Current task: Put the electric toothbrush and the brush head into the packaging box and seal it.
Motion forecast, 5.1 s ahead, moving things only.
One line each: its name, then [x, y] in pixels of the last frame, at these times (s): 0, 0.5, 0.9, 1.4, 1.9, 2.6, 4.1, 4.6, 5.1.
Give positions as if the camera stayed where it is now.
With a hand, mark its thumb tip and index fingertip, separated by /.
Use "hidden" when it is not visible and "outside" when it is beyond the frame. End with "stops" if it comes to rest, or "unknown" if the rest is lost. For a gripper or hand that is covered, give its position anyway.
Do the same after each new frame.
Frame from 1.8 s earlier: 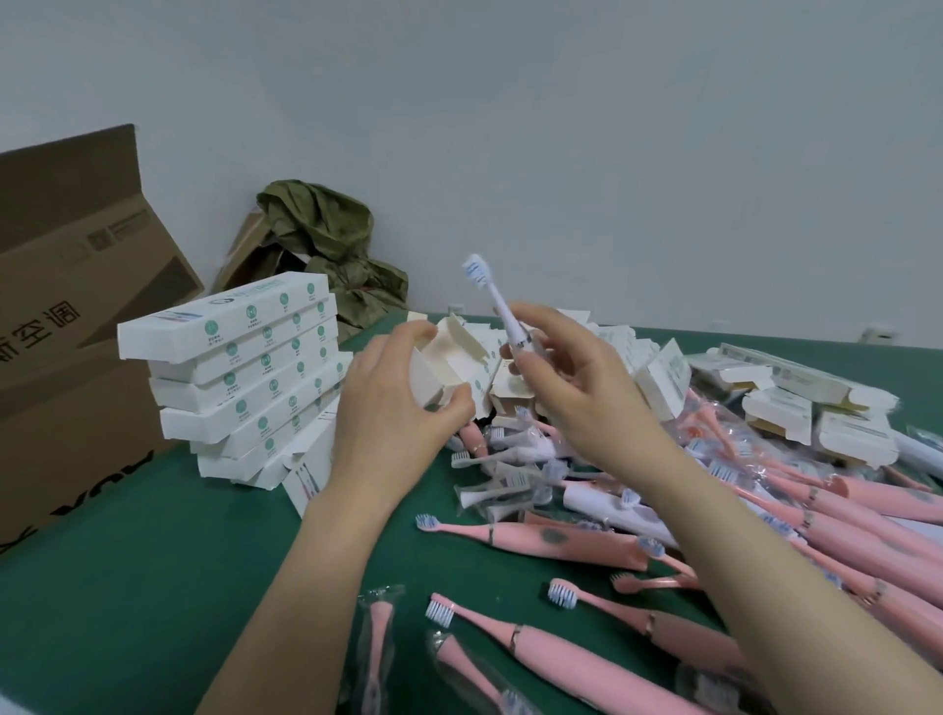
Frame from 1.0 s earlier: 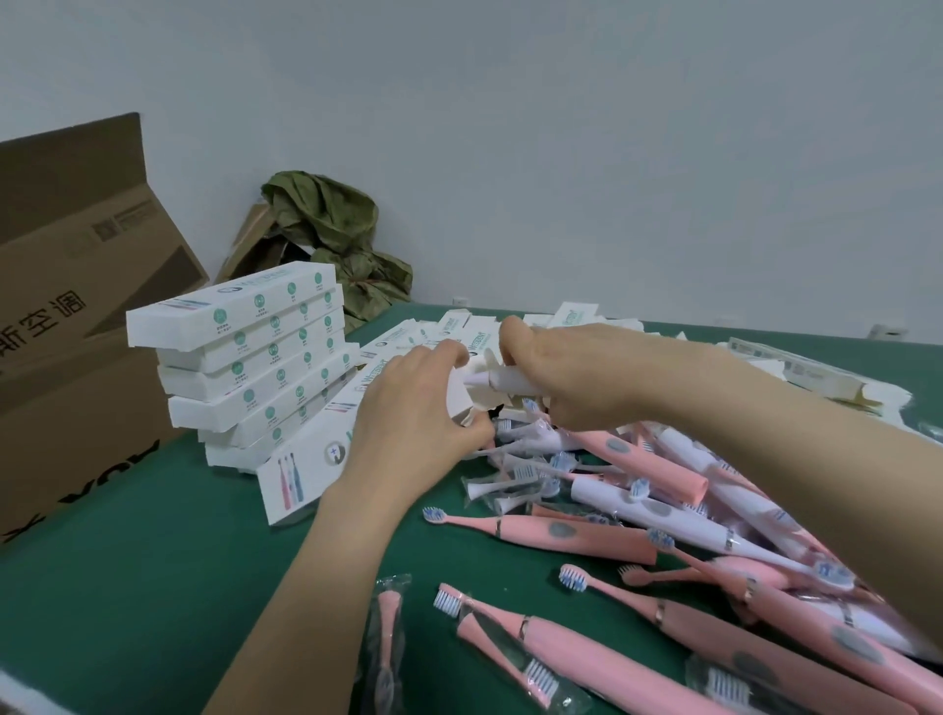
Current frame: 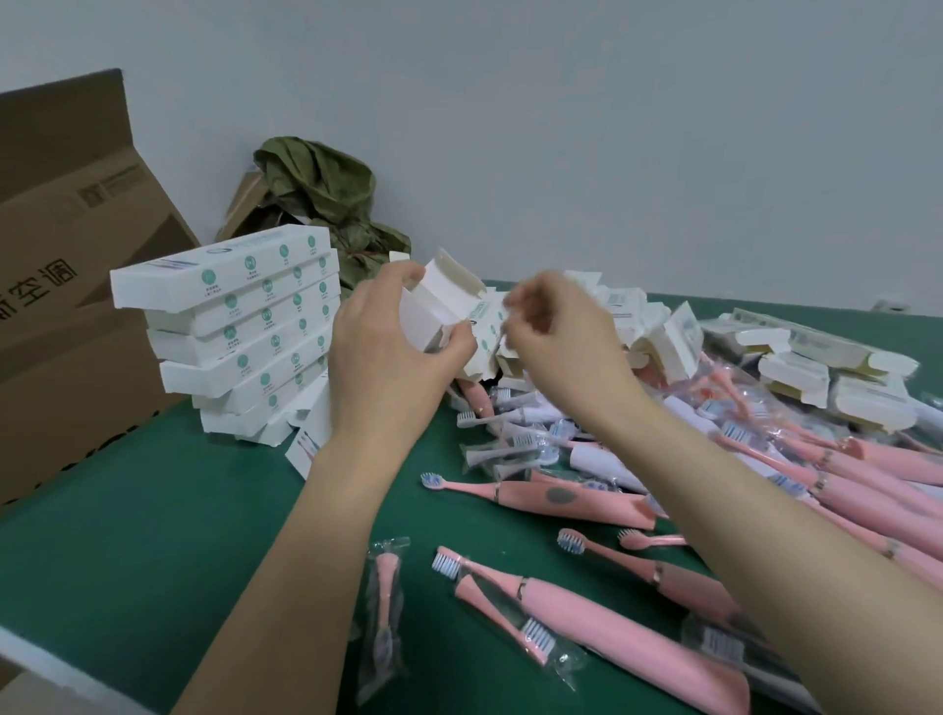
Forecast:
white toothbrush packaging box: [420, 321] [433, 326] [462, 351] [474, 358] [458, 341] [426, 322] [480, 363] [479, 357] [472, 343]
wrapped white brush head: hidden [518, 404] [501, 307] hidden hidden hidden hidden hidden hidden
wrapped white brush head: hidden hidden hidden hidden hidden hidden [524, 345] [516, 312] [500, 320]
left hand: [459, 322]/[426, 275] [472, 333]/[445, 284] [503, 358]/[479, 305] [521, 379]/[490, 306] [505, 357]/[464, 288] [477, 335]/[426, 274] [525, 385]/[491, 315] [535, 377]/[496, 301] [530, 361]/[482, 288]
right hand: [516, 312]/[495, 301] [528, 377]/[530, 388] [513, 311]/[506, 300] [507, 306]/[477, 317] [486, 310]/[480, 312] [481, 428]/[475, 408] [547, 328]/[526, 332] [505, 322]/[490, 276] [500, 299]/[499, 298]

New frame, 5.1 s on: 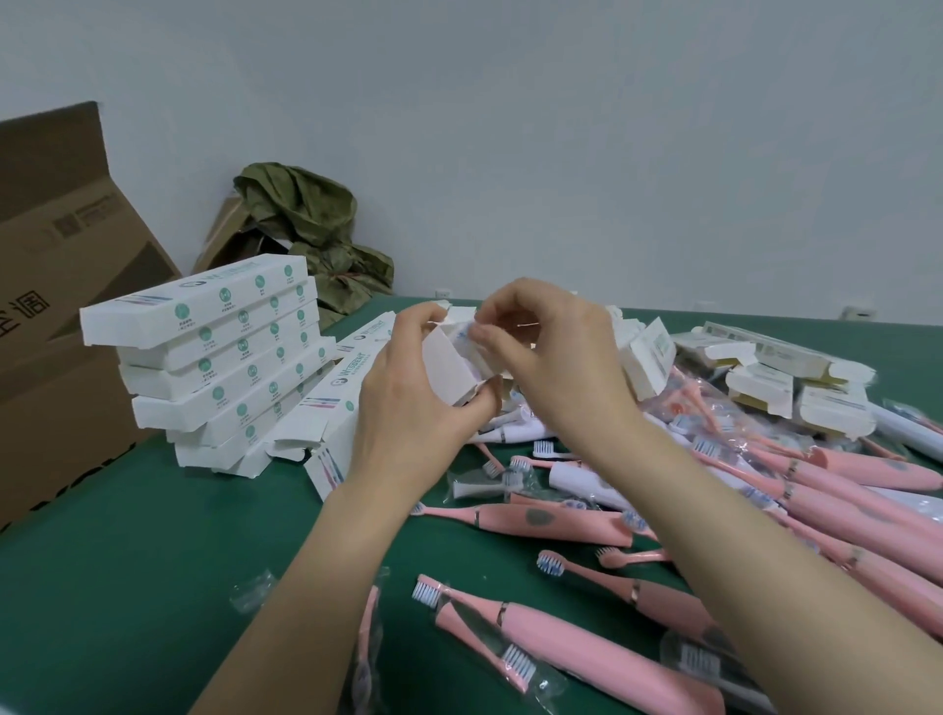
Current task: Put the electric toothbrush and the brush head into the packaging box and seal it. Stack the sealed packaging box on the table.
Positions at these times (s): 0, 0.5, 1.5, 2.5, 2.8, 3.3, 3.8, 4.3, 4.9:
white toothbrush packaging box: [445, 369] [463, 373] [462, 384] [408, 369] [339, 430] [186, 570] [183, 562] [192, 533] [192, 533]
white toothbrush packaging box: hidden hidden hidden hidden hidden [333, 395] [333, 395] [359, 363] [538, 269]
wrapped pink brush head: [365, 643] [365, 643] [365, 643] hidden hidden hidden [483, 557] [472, 534] [472, 534]
pink electric toothbrush: [578, 647] [578, 647] [578, 647] hidden hidden hidden hidden [599, 588] [607, 595]
wrapped white brush head: [253, 593] [253, 593] [253, 593] [286, 652] [406, 503] [427, 503] [439, 490] [430, 506] [430, 506]
left hand: [502, 384]/[454, 314] [524, 408]/[468, 299] [503, 408]/[477, 338] [458, 368]/[450, 287] [396, 427]/[391, 367] [234, 580]/[255, 531] [329, 548]/[338, 454] [353, 395]/[338, 380] [517, 334]/[430, 200]
right hand: [471, 325]/[470, 324] [504, 339]/[493, 354] [521, 332]/[504, 300] [309, 663]/[247, 651] [410, 537]/[377, 510] [426, 524]/[398, 504] [438, 517]/[419, 485] [476, 467]/[448, 468] [556, 267]/[535, 263]

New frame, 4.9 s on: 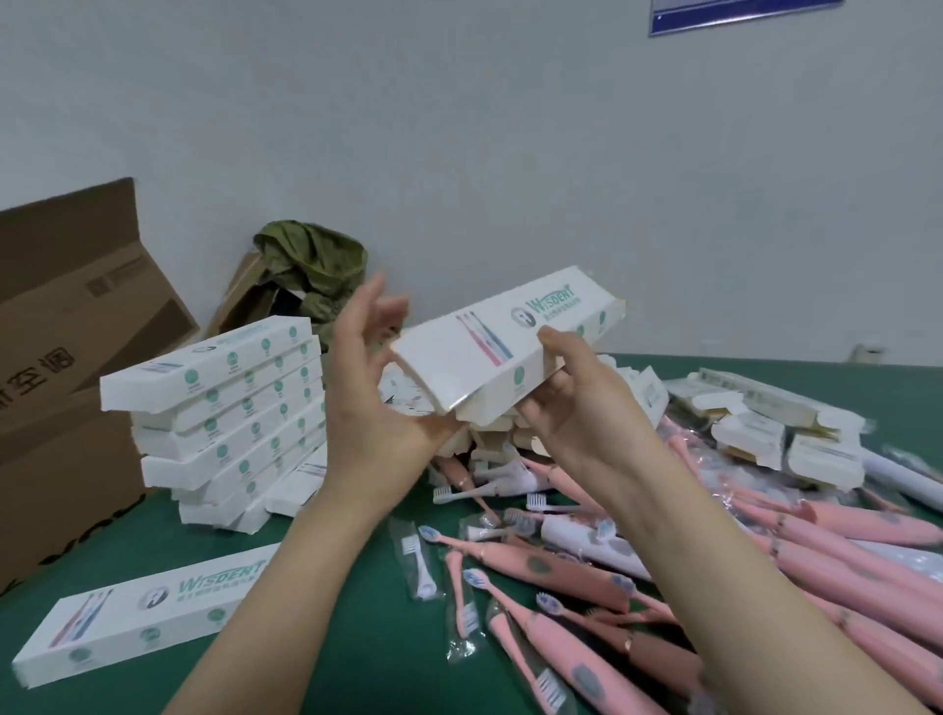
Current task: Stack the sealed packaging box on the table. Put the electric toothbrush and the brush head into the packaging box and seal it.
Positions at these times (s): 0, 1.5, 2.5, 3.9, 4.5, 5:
white toothbrush packaging box: [508, 339] [545, 297] [470, 352] [443, 378] [456, 386] [446, 399]
pink electric toothbrush: [536, 568] [536, 568] [536, 568] [537, 566] [551, 472] [647, 286]
left hand: [493, 397]/[410, 282] [584, 309]/[560, 276] [601, 378]/[579, 265] [493, 375]/[491, 331] [497, 399]/[498, 346] [492, 395]/[471, 347]
right hand: [532, 331]/[514, 327] [567, 278]/[549, 231] [592, 295]/[572, 322] [554, 522]/[571, 536] [571, 446]/[560, 414] [704, 259]/[755, 217]

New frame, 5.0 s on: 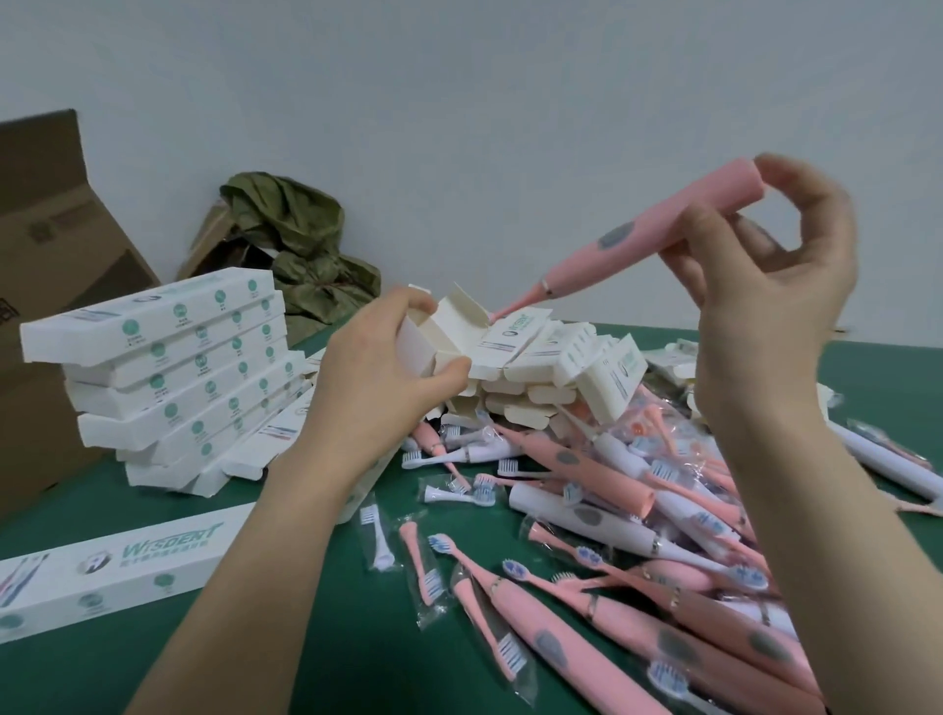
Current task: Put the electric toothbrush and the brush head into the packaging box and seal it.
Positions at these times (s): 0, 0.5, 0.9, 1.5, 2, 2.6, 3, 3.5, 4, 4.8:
white toothbrush packaging box: [413, 361] [434, 369] [416, 368] [415, 369] [453, 389] [472, 409] [481, 414] [462, 400] [445, 395] [461, 401]
pink electric toothbrush: [634, 240] [527, 313] [443, 370] [437, 368] [476, 391] hidden hidden hidden [472, 401] [485, 410]
wrapped pink brush head: [420, 563] [420, 563] [420, 563] [414, 587] [568, 358] [512, 387] [506, 395] hidden hidden hidden
wrapped pink brush head: [489, 628] [489, 628] [489, 628] [489, 628] [489, 628] [489, 628] [489, 628] [489, 628] [489, 628] [514, 374]
left hand: [463, 359]/[442, 307] [487, 376]/[467, 315] [468, 370]/[449, 310] [461, 370]/[440, 314] [498, 399]/[479, 335] [515, 417]/[503, 353] [529, 433]/[509, 343] [509, 412]/[478, 324] [497, 407]/[461, 322] [511, 421]/[478, 331]
right hand: [696, 214]/[754, 168] [573, 274]/[606, 244] [517, 347]/[500, 356] [395, 559]/[423, 524] [559, 349]/[544, 354] [528, 389]/[505, 388] [513, 374]/[506, 389] [486, 382]/[447, 382] [488, 476]/[524, 488] [533, 396]/[523, 382]

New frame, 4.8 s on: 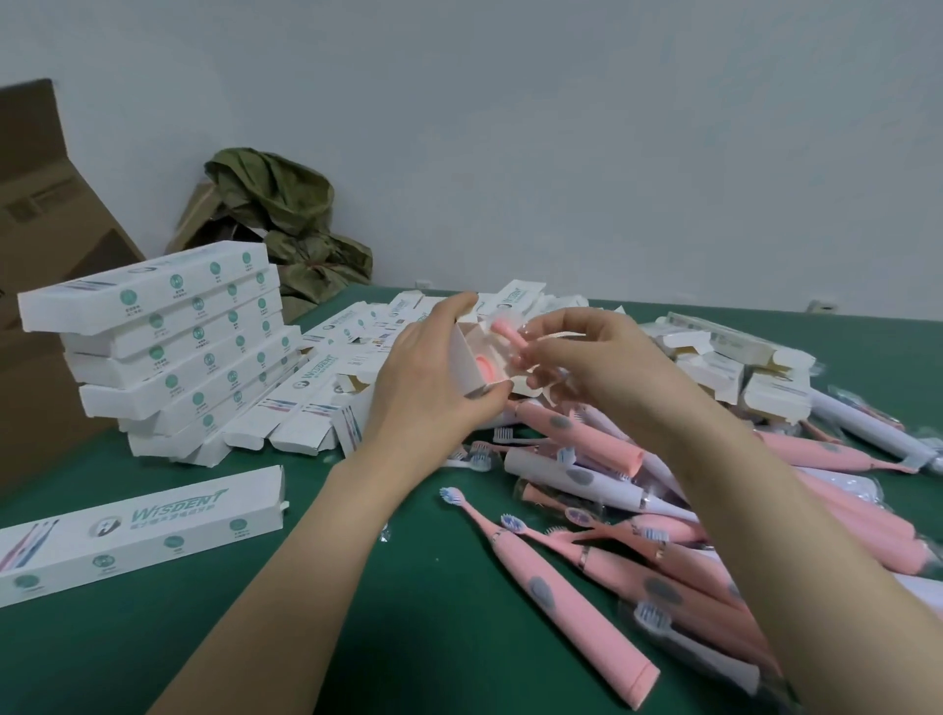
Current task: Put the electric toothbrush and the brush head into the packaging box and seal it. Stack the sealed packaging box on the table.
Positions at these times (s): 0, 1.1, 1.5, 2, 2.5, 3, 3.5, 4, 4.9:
white toothbrush packaging box: [460, 366] [475, 373] [494, 358] [476, 360] [480, 359] [451, 332] [119, 499] [133, 504] [169, 495]
pink electric toothbrush: [485, 367] [507, 364] [517, 362] hidden hidden hidden hidden hidden hidden
wrapped pink brush head: [511, 336] [502, 367] hidden hidden hidden hidden hidden hidden hidden
left hand: [508, 384]/[476, 297] [520, 380]/[489, 298] [551, 407]/[497, 260] [533, 388]/[493, 303] [519, 383]/[486, 310] [496, 355]/[468, 246] [233, 524]/[253, 421] [285, 500]/[288, 406] [472, 174]/[442, 101]
right hand: [529, 359]/[520, 346] [520, 366]/[475, 340] [550, 315]/[521, 320] [507, 321]/[480, 295] [525, 321]/[519, 285] [578, 276]/[537, 264] [503, 404]/[496, 422] [491, 441]/[488, 460] [529, 206]/[495, 200]

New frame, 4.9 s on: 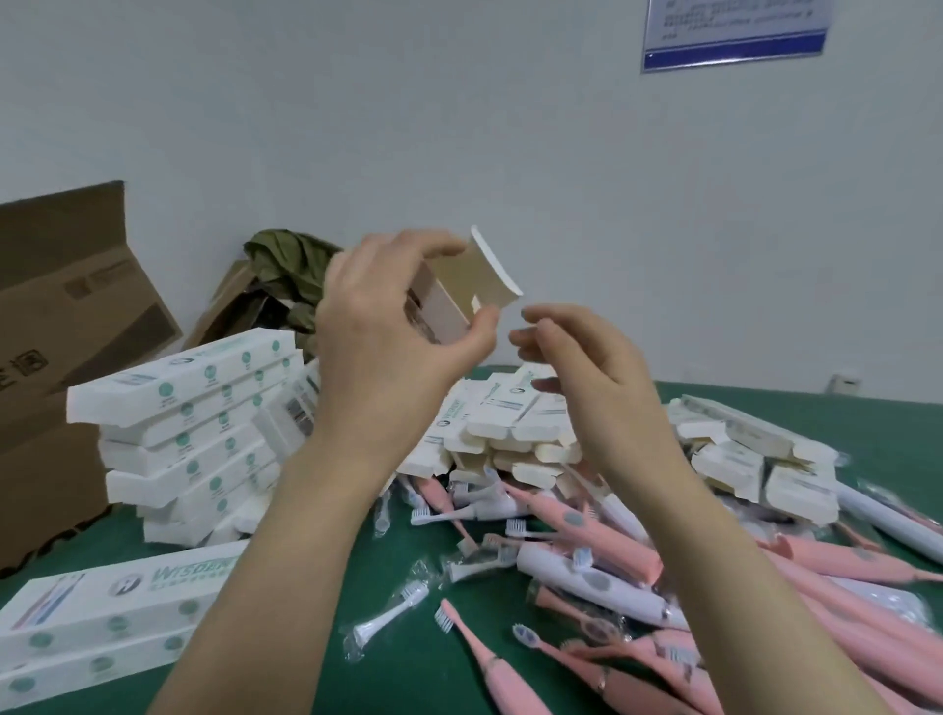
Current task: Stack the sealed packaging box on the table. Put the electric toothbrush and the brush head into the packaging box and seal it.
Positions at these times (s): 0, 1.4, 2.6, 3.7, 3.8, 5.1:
white toothbrush packaging box: [420, 317] [536, 370] [430, 392] [522, 438] [516, 450] [505, 431]
pink electric toothbrush: [585, 531] [585, 531] [585, 531] [585, 531] [585, 531] [598, 461]
left hand: [486, 297]/[461, 238] [575, 401]/[545, 346] [338, 283]/[320, 304] [533, 371]/[537, 395] [547, 389]/[535, 396] [543, 439]/[522, 377]
right hand: [539, 323]/[507, 314] [556, 354]/[527, 326] [517, 411]/[502, 439] [570, 377]/[552, 375] [568, 374]/[551, 373] [629, 442]/[627, 437]

